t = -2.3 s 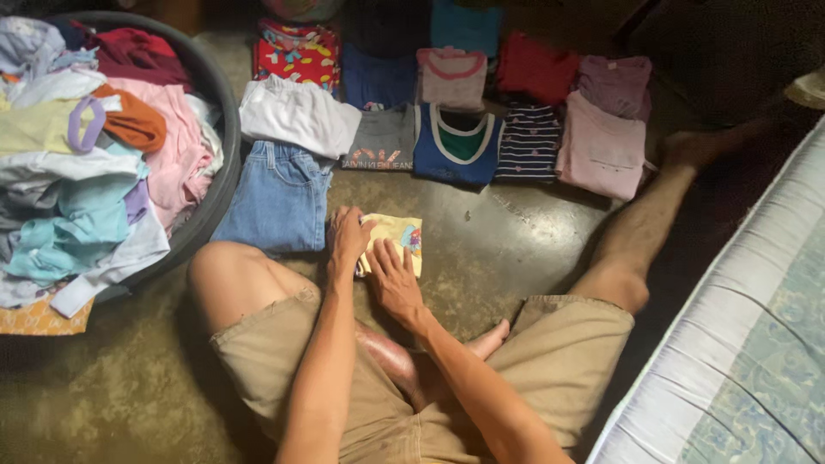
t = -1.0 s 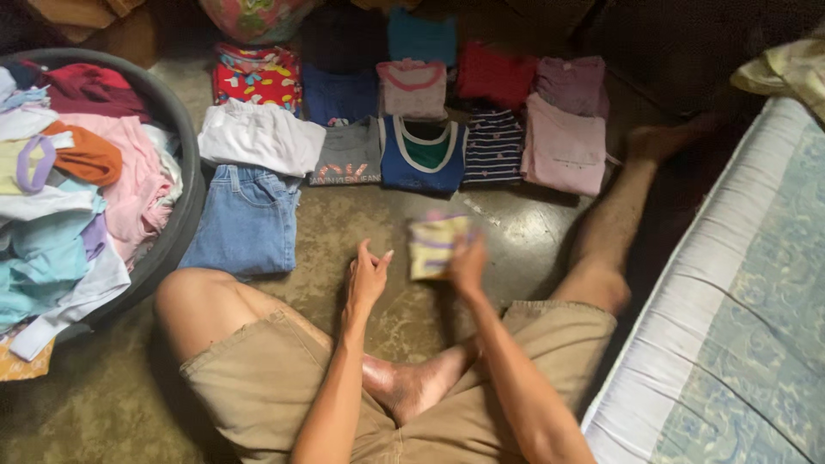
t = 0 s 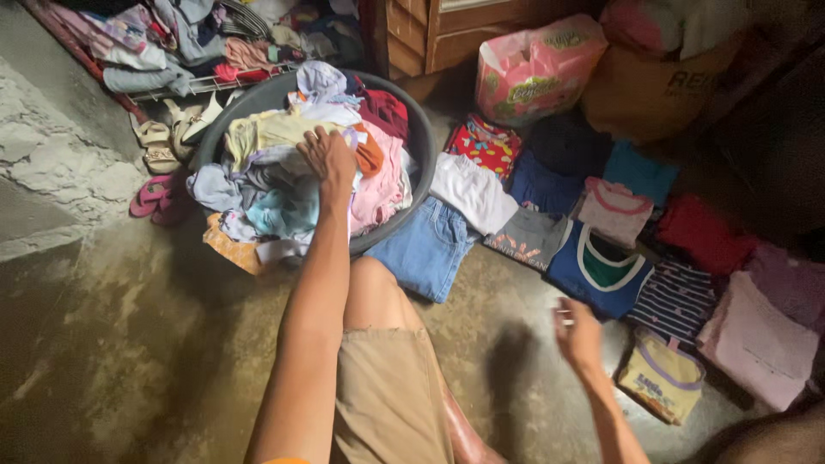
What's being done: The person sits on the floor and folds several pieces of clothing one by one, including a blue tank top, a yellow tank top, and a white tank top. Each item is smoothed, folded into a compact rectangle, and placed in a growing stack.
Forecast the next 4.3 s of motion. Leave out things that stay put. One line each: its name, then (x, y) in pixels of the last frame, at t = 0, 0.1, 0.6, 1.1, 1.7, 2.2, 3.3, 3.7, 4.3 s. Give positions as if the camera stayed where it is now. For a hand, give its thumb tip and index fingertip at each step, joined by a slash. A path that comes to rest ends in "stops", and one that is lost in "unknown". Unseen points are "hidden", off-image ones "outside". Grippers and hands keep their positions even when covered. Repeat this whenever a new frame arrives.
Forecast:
yellow pants with purple cuffs: (273, 134) (266, 130) (498, 178) (571, 307) (616, 359) (648, 390) (671, 437) (617, 388) (605, 345)
left hand: (341, 141)/(334, 133) (331, 129)/(330, 126) (450, 69)/(444, 72) (560, 144)/(565, 134) (603, 385)/(592, 367) (623, 305)/(617, 304) outside (573, 305)/(571, 303) (628, 313)/(625, 311)
right hand: (556, 309)/(561, 298) (527, 308)/(529, 297) (492, 289)/(528, 241) (521, 366)/(506, 353) (616, 364)/(590, 355) (644, 376)/(639, 383) (618, 345)/(605, 341) (624, 344)/(616, 340) (596, 376)/(626, 327)

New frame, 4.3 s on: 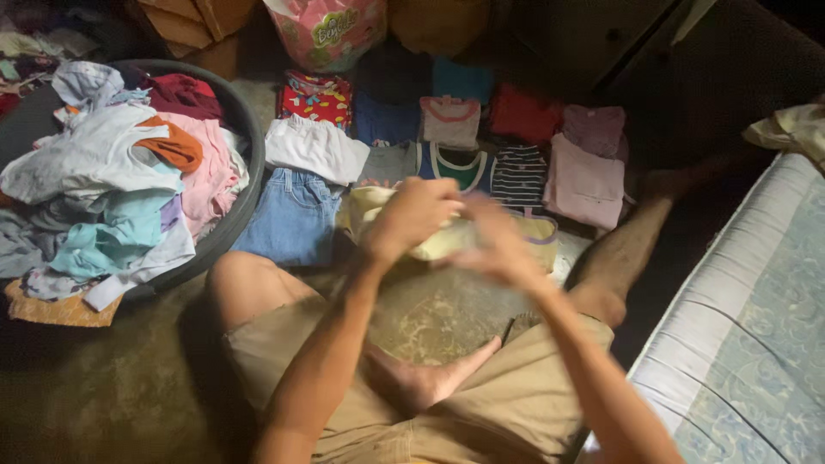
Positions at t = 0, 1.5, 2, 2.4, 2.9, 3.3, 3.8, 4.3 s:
yellow pants with purple cuffs: (432, 236) (449, 234) (427, 256) (443, 265) (428, 265) (479, 278) (450, 265) (414, 227)
left hand: (453, 203)/(453, 204) (436, 194)/(430, 201) (479, 258)/(476, 255) (437, 241)/(430, 247) (483, 279)/(492, 273) (540, 331)/(528, 334) (433, 230)/(439, 229) (300, 158)/(300, 168)
right hand: (454, 267)/(461, 217) (492, 225)/(497, 215) (429, 244)/(420, 246) (427, 267)/(427, 260) (425, 263)/(413, 261) (424, 232)/(411, 219) (413, 245)/(399, 224) (535, 249)/(525, 219)

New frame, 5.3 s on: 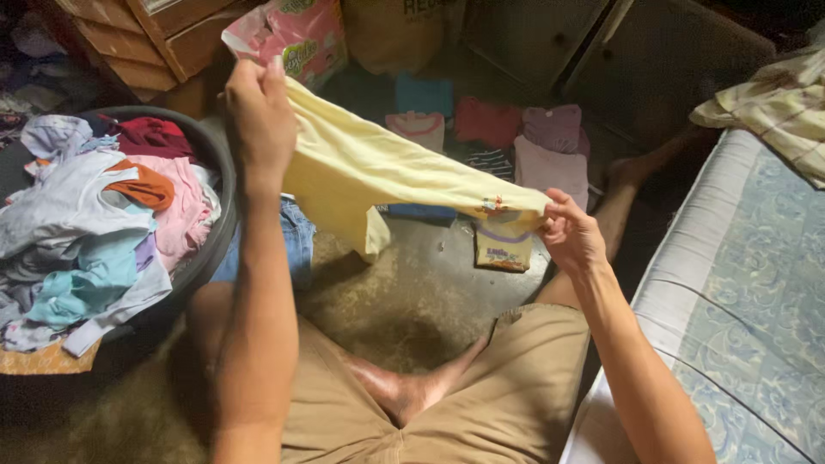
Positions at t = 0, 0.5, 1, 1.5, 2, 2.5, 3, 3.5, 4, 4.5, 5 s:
yellow pants with purple cuffs: (374, 174) (382, 161) (360, 229) (445, 285) (423, 252) (427, 251) (422, 197) (441, 212) (417, 209) (442, 223) (438, 197)
left hand: (276, 59)/(273, 88) (258, 59)/(250, 90) (452, 146)/(451, 146) (419, 193)/(460, 160) (431, 188)/(436, 181) (441, 174)/(447, 161) (372, 96)/(369, 86) (388, 137)/(409, 125) (385, 136)/(365, 137) (399, 165)/(369, 153) (388, 155)/(391, 131)
right hand: (552, 207)/(551, 191) (569, 186)/(575, 176) (413, 215)/(422, 188) (430, 213)/(425, 197) (456, 193)/(469, 164) (459, 198)/(444, 175) (505, 183)/(497, 174) (508, 164)/(515, 153) (514, 199)/(494, 174) (520, 169)/(526, 155) (507, 149)/(519, 133)

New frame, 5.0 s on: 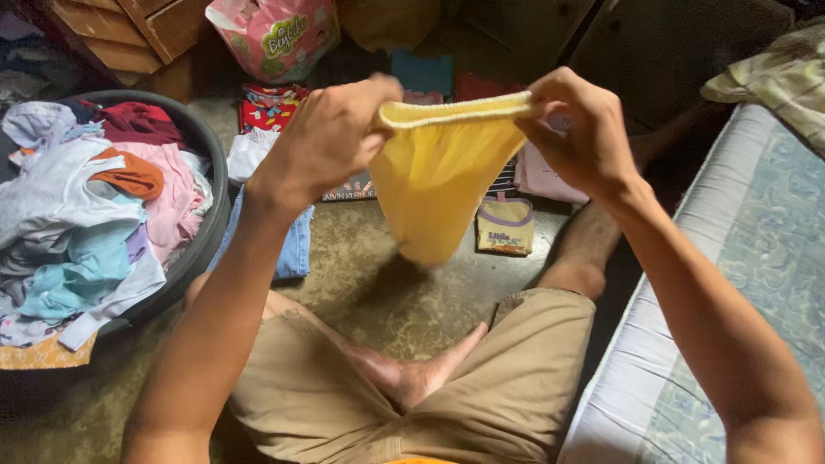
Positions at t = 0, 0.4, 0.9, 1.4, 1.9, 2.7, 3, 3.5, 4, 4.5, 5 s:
yellow pants with purple cuffs: (441, 174) (412, 272) (407, 286) (404, 267) (410, 283) (389, 260) (387, 262) (398, 262) (396, 266) (401, 275) (407, 264)
left hand: (387, 130)/(390, 103) (367, 325)/(383, 312) (377, 290)/(386, 274) (399, 330)/(408, 322) (417, 343)/(408, 338) (327, 284)/(326, 288) (323, 289)/(323, 293) (355, 296)/(353, 290) (366, 293)/(362, 288) (403, 261)/(399, 253) (402, 245)/(375, 230)
right hand: (514, 120)/(528, 102) (471, 336)/(458, 325) (453, 299)/(447, 286) (440, 316)/(425, 316) (421, 230)/(423, 223) (449, 220)/(464, 220) (446, 235)/(466, 223) (450, 224)/(447, 207) (414, 262)/(409, 249) (426, 260)/(423, 255) (429, 258)/(441, 237)

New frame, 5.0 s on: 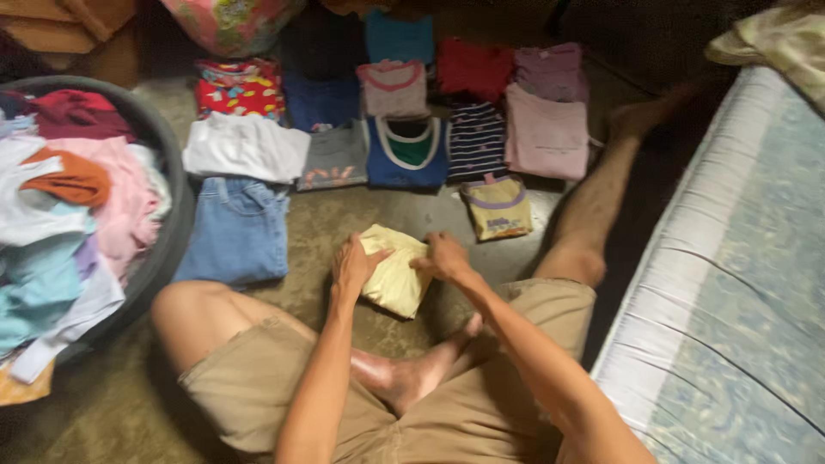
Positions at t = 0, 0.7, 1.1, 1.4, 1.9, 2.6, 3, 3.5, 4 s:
yellow top with purple collar: (498, 209) (489, 204) (439, 199) (407, 253) (408, 250) (438, 232) (491, 205) (481, 204) (501, 224)
yellow pants with purple cuffs: (394, 271) (412, 249) (414, 256) (442, 232) (442, 229) (442, 269) hidden hidden hidden
left hand: (388, 252)/(357, 236) (392, 236)/(370, 243) (376, 232)/(375, 244) (372, 232)/(375, 241) (386, 242)/(369, 238) (425, 229)/(409, 222) (478, 229)/(472, 198) (464, 239)/(467, 208) (97, 198)/(61, 173)
right hand: (418, 262)/(430, 238) (493, 204)/(492, 199) (459, 206)/(456, 206) (423, 259)/(424, 259) (435, 244)/(434, 242) (451, 228)/(458, 225) (507, 200)/(529, 181) (487, 231)/(488, 208) (392, 243)/(384, 219)

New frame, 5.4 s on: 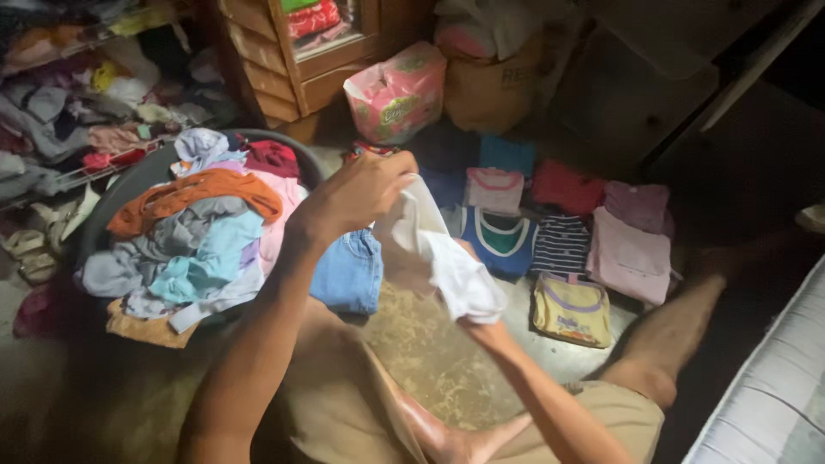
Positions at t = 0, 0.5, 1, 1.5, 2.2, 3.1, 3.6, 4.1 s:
white tank top: (436, 255) (479, 268) (544, 267) (565, 257) (496, 296) (504, 312) (487, 274) (495, 260)
left hand: (411, 178)/(405, 177) (423, 203)/(433, 198) (447, 210)/(443, 206) (454, 240)/(443, 228) (402, 248)/(397, 243) (415, 206)/(403, 200) (389, 181)/(382, 180) (410, 173)/(400, 179)
right hand: (435, 300)/(441, 266) (583, 253)/(567, 248) (656, 209)/(649, 199) (696, 212)/(692, 211) (665, 263)/(653, 256) (676, 402)/(670, 379) (674, 352)/(691, 335) (697, 286)/(685, 276)

